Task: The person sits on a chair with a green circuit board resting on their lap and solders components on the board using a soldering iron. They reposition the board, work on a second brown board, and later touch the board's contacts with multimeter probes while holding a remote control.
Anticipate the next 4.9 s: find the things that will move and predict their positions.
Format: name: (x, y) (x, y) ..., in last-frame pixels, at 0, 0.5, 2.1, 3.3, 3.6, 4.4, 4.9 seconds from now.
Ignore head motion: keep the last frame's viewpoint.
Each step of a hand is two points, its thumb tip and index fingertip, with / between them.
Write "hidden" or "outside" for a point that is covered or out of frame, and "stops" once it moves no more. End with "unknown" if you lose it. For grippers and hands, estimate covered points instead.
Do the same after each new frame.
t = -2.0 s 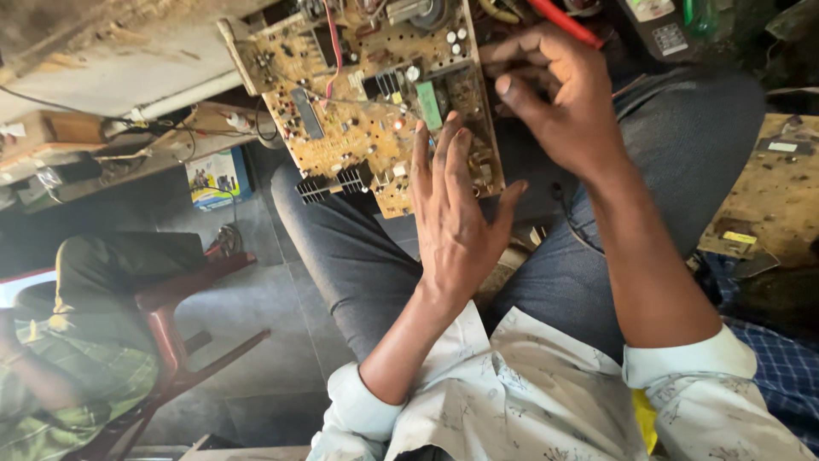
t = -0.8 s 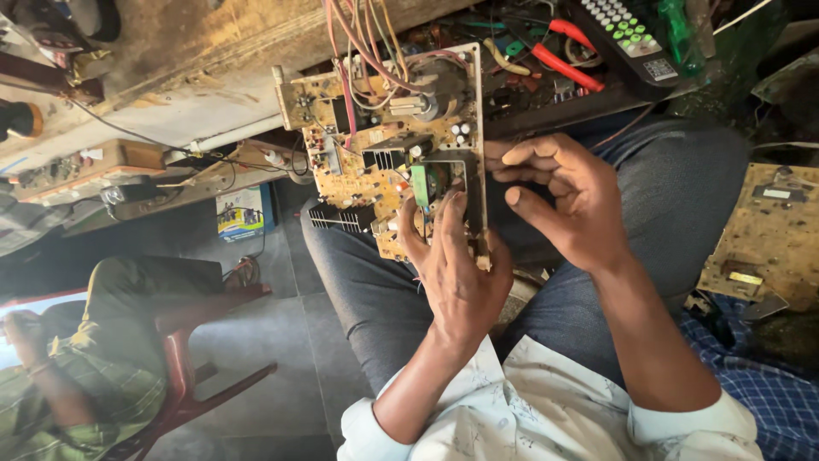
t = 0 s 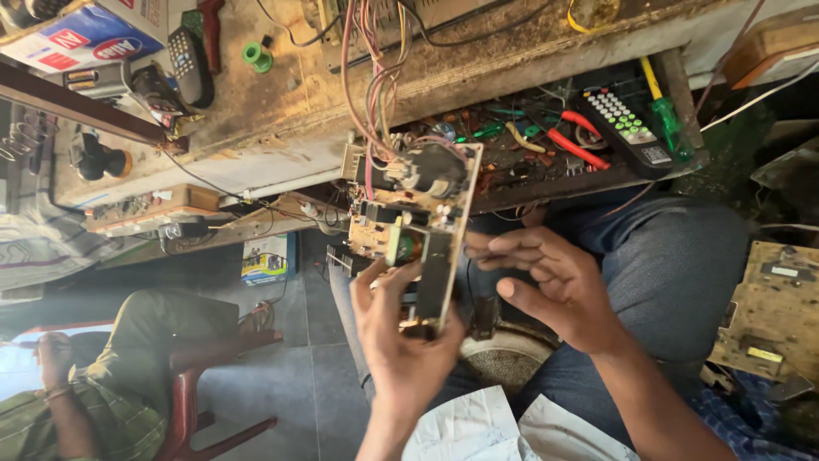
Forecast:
green and brown circuit board: (409, 224) (370, 250) (462, 139) (471, 133) (477, 135) stops
soldering iron with white cord: hidden hidden hidden hidden (577, 137) (505, 136) (503, 124)
left hand: (441, 304)/(418, 264) (303, 345)/(286, 274) (369, 210)/(377, 163) (376, 204)/(384, 157) stops
right hand: (504, 284)/(497, 245) (467, 260)/(465, 214) unknown

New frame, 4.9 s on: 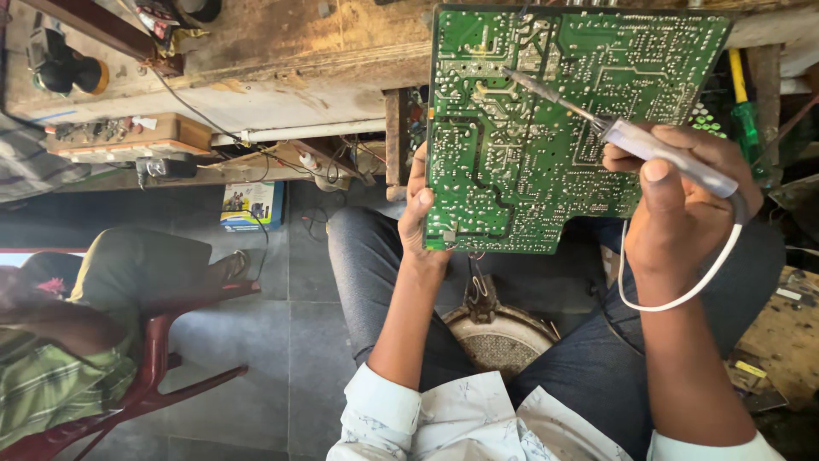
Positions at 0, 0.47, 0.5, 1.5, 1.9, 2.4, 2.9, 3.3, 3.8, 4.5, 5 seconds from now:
green and brown circuit board: (561, 128) (557, 127) (557, 127) (552, 124) (554, 123) (554, 111) (549, 111) (548, 108) (547, 104) (544, 101) (541, 98)
soldering iron with white cord: (630, 138) (630, 129) (631, 128) (626, 123) (635, 117) (631, 130) (583, 163) (574, 159) (570, 159) (553, 169) (542, 183)
left hand: (429, 193)/(437, 138) (427, 192)/(434, 136) (427, 192)/(434, 136) (423, 193)/(430, 136) (423, 192)/(430, 135) (417, 186)/(427, 129) (412, 188)/(426, 129) (412, 185)/(425, 128) (408, 181)/(423, 126) (406, 179)/(419, 124) (402, 177)/(418, 122)
right hand: (653, 170)/(661, 140) (663, 152)/(665, 132) (663, 153)/(666, 132) (657, 141)/(660, 122) (671, 136)/(665, 117) (668, 146)/(657, 133) (620, 170)/(608, 160) (610, 167)/(601, 154) (602, 169)/(598, 154) (578, 192)/(585, 167) (565, 211)/(618, 182)

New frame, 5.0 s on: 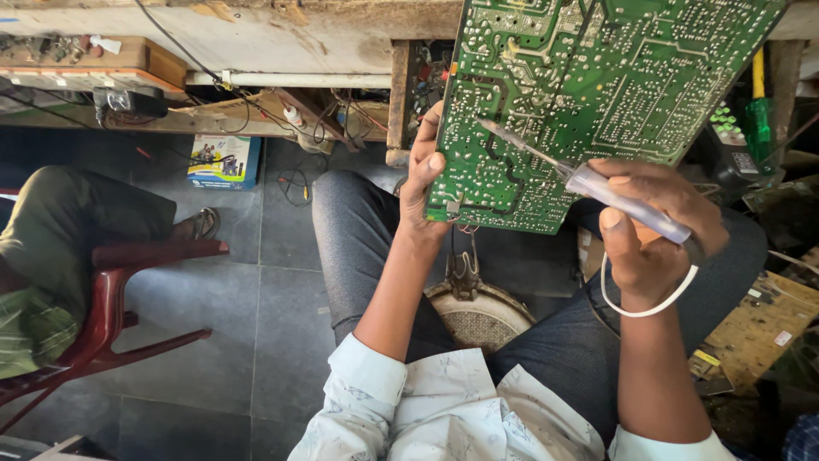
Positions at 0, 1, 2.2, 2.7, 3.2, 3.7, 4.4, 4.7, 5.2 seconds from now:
right hand: (607, 211)/(669, 190) (607, 216)/(663, 198) (602, 213)/(619, 192) (598, 214)/(616, 195) (592, 214)/(609, 192) (596, 212)/(609, 192) (622, 221)/(635, 194) (611, 211)/(617, 184) (610, 202)/(609, 182)

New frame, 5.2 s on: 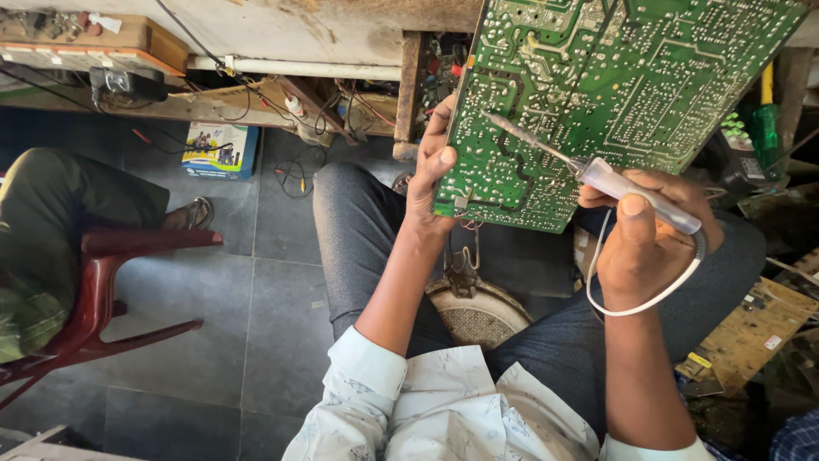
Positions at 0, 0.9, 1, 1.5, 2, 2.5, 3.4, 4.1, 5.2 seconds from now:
soldering iron with white cord: (601, 177) (601, 178) (600, 179) (573, 201) (564, 208) (617, 187) (604, 168) stops
right hand: (634, 200)/(630, 181) (630, 205)/(628, 182) (627, 209)/(626, 183) (591, 224)/(610, 201) (575, 226)/(593, 213) (639, 225)/(653, 191) (643, 186)/(636, 173) stops

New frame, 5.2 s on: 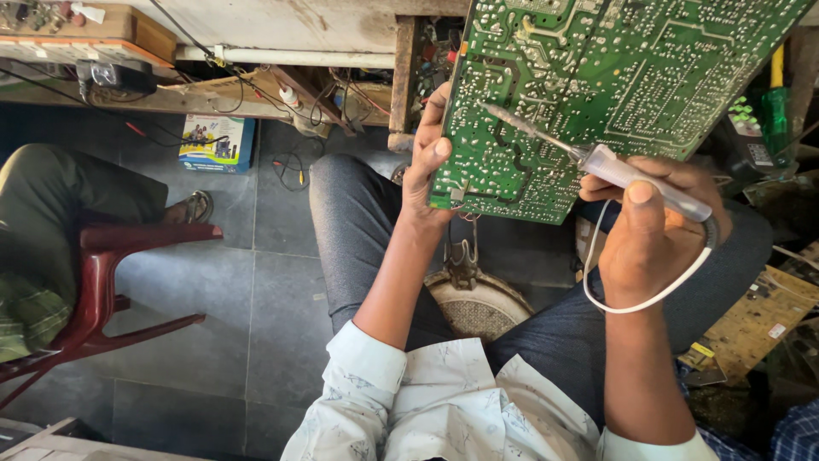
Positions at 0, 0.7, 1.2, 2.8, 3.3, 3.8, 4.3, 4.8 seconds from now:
green and brown circuit board: (601, 74) (600, 76) (601, 76) (572, 100) (509, 103) (514, 105) (535, 119) (521, 144)
soldering iron with white cord: (605, 164) (661, 160) (610, 164) hidden hidden hidden hidden hidden
left hand: (444, 144)/(458, 84) (446, 145)/(460, 87) (446, 146)/(460, 86) (443, 167)/(451, 102) (424, 170)/(443, 120) (437, 146)/(449, 105) (448, 128)/(454, 96) (454, 137)/(456, 96)
right hand: (644, 187)/(638, 170) (698, 187)/(695, 173) (650, 186)/(641, 172) unknown

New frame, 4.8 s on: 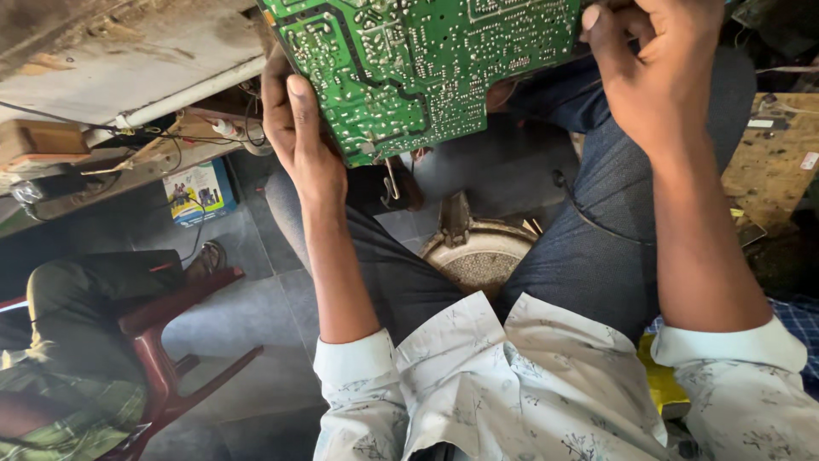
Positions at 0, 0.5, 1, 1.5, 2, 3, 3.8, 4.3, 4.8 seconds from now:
green and brown circuit board: (422, 58) outside stops
black power cord with plug: (595, 224) (595, 224) (537, 225) (525, 210) (560, 155) outside outside (794, 60) (794, 60)
thin reddish wire lead: (619, 60) (619, 60) (619, 60) (619, 60) (619, 60) (619, 60) (619, 60) (629, 51) (660, 100)
left hand: (296, 83)/(290, 37) (362, 183)/(355, 183) (537, 237)/(533, 204) (518, 203)/(519, 187) (562, 196)/(566, 165) (506, 183)/(513, 159) (519, 189)/(528, 166) (514, 190)/(514, 166) (524, 187)/(521, 178)
right hand: (603, 15)/(594, 18) (631, 162)/(629, 158) (564, 226)/(549, 201) (533, 226)/(524, 206) (575, 183)/(566, 156) outside outside (594, 86)/(608, 59) (588, 177)/(577, 167)

